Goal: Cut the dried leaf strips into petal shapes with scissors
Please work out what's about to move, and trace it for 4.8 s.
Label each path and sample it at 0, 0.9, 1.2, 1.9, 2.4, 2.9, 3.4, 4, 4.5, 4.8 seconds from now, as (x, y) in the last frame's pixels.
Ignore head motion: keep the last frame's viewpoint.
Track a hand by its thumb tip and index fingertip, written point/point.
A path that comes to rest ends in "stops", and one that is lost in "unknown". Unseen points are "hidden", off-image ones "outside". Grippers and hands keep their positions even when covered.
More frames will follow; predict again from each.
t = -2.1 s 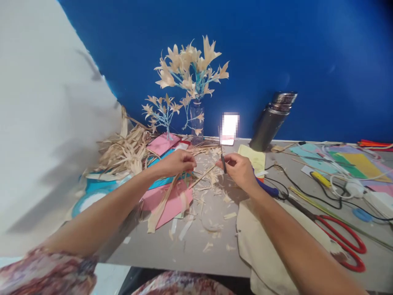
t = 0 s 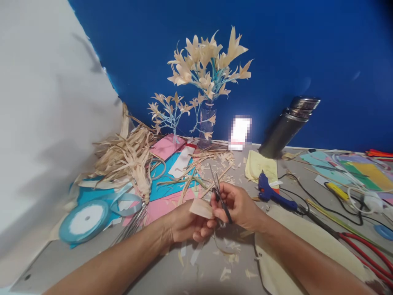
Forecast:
small black-handled scissors: (219, 196) (226, 191) (216, 196) (217, 200) (213, 204) (217, 184) (212, 199) (214, 193) (214, 202) (214, 197)
pale dried leaf strip: (201, 209) (200, 174) (203, 178) (201, 181) (199, 186) (201, 183) (207, 189) (206, 184) (206, 192) (215, 198)
left hand: (217, 213)/(215, 218) (201, 181)/(198, 188) (201, 185)/(198, 190) (199, 184)/(198, 187) (201, 182)/(196, 189) (203, 183)/(198, 182) (211, 188)/(209, 189) (208, 186)/(202, 187) (209, 194)/(202, 195) (216, 200)/(209, 202)
right hand: (213, 216)/(215, 203) (222, 205)/(224, 199) (214, 213)/(224, 207) (213, 214)/(225, 216) (221, 211)/(228, 213) (217, 196)/(224, 196) (215, 207)/(210, 202) (219, 199)/(223, 202) (218, 197)/(213, 198) (213, 202)/(214, 188)

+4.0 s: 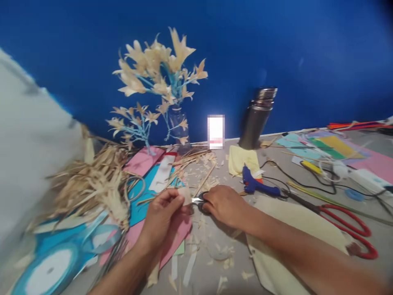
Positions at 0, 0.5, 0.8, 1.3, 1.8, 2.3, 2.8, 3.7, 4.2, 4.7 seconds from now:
small black-handled scissors: (198, 201) (198, 211) (196, 207) (193, 201) (193, 201) (197, 204) (188, 215) (186, 219) (185, 219) (190, 209)
pale dried leaf strip: (184, 196) (184, 206) (195, 209) (195, 211) (187, 203) (177, 201) (163, 196) (159, 194) (160, 194) (164, 194)
left hand: (185, 198)/(181, 200) (187, 207)/(181, 209) (196, 211)/(190, 215) (199, 214)/(194, 219) (194, 209)/(189, 207) (183, 201)/(178, 204) (170, 196)/(164, 200) stops
right hand: (204, 206)/(209, 208) (201, 206)/(197, 207) (193, 214)/(193, 198) (197, 214)/(195, 200) (209, 199)/(206, 199) (207, 202)/(206, 201) (183, 232)/(197, 229) (182, 230)/(202, 237) (184, 231)/(200, 239) (183, 221)/(196, 226)

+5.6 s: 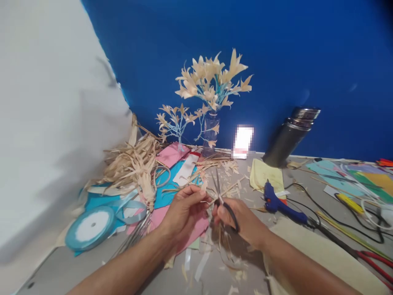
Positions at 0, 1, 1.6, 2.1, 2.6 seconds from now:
small black-handled scissors: (221, 202) (213, 209) (232, 194) (237, 195) (234, 198)
pale dried leaf strip: (203, 188) (204, 188) (216, 209) (213, 196) (213, 195)
left hand: (208, 193)/(203, 197) (209, 194)/(204, 196) (218, 217)/(212, 215) (216, 203)/(212, 201) (218, 202)/(212, 205)
right hand: (215, 207)/(217, 220) (208, 218)/(217, 232) (220, 207)/(221, 201) (220, 201)/(222, 200) (214, 204)/(220, 202)

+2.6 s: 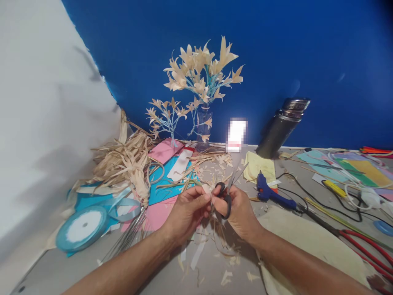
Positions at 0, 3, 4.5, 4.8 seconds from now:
small black-handled scissors: (227, 191) (221, 184) (217, 186) (216, 188)
pale dried leaf strip: (207, 189) (200, 182) (208, 170) (207, 171)
left hand: (212, 196)/(206, 199) (202, 181)/(197, 187) (212, 172)/(205, 178) (211, 173)/(205, 177)
right hand: (207, 198)/(214, 195) (208, 194)/(218, 195) (216, 192)/(217, 209) (215, 194)/(220, 212)

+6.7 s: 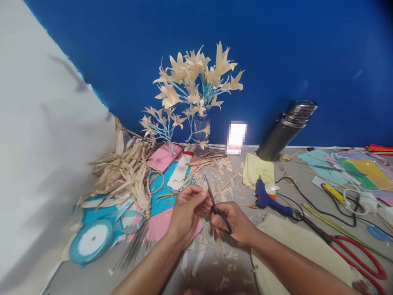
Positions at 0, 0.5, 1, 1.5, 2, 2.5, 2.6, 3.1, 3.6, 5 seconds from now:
small black-handled scissors: (215, 208) (216, 209) (216, 209) (232, 195) (216, 212) (216, 215) (215, 214) (216, 215) (216, 217) (234, 195)
pale dried leaf strip: (204, 188) (206, 188) (203, 190) (216, 208) (203, 195) (201, 196) (201, 196) (200, 196) (198, 198) (216, 202)
left hand: (209, 193)/(204, 195) (210, 193)/(204, 196) (207, 194)/(202, 197) (217, 211)/(212, 212) (201, 194)/(196, 196) (200, 194)/(194, 196) (200, 194)/(194, 196) (199, 194)/(194, 195) (198, 194)/(194, 196) (217, 203)/(213, 204)
right hand: (213, 220)/(218, 228) (213, 220)/(217, 231) (214, 218)/(220, 230) (219, 205)/(221, 201) (217, 221)/(218, 233) (215, 225)/(221, 236) (215, 226)/(221, 236) (213, 227)/(222, 237) (212, 231)/(225, 239) (220, 204)/(222, 200)

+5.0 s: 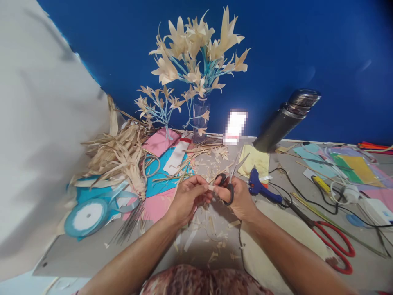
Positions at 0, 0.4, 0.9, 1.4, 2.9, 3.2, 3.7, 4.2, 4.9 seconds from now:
small black-handled scissors: (228, 181) (232, 175) (207, 194) (206, 195) (207, 195) (213, 188) (227, 181) (226, 184) (227, 185)
pale dried leaf strip: (210, 187) (213, 184) (199, 174) (199, 175) (199, 179) (199, 177) (211, 193) (215, 193) (215, 197)
left hand: (211, 187)/(207, 188) (213, 190)/(209, 191) (203, 180)/(197, 183) (202, 181)/(197, 182) (201, 186)/(197, 186) (203, 183)/(198, 184) (212, 198)/(208, 197) (218, 197)/(211, 198) (218, 200)/(211, 201)
right hand: (214, 189)/(216, 185) (218, 179)/(218, 181) (203, 203)/(206, 215) (204, 205)/(209, 215) (204, 206)/(211, 218) (210, 196)/(213, 210) (213, 190)/(214, 185) (214, 194)/(215, 188) (215, 195)/(216, 191)

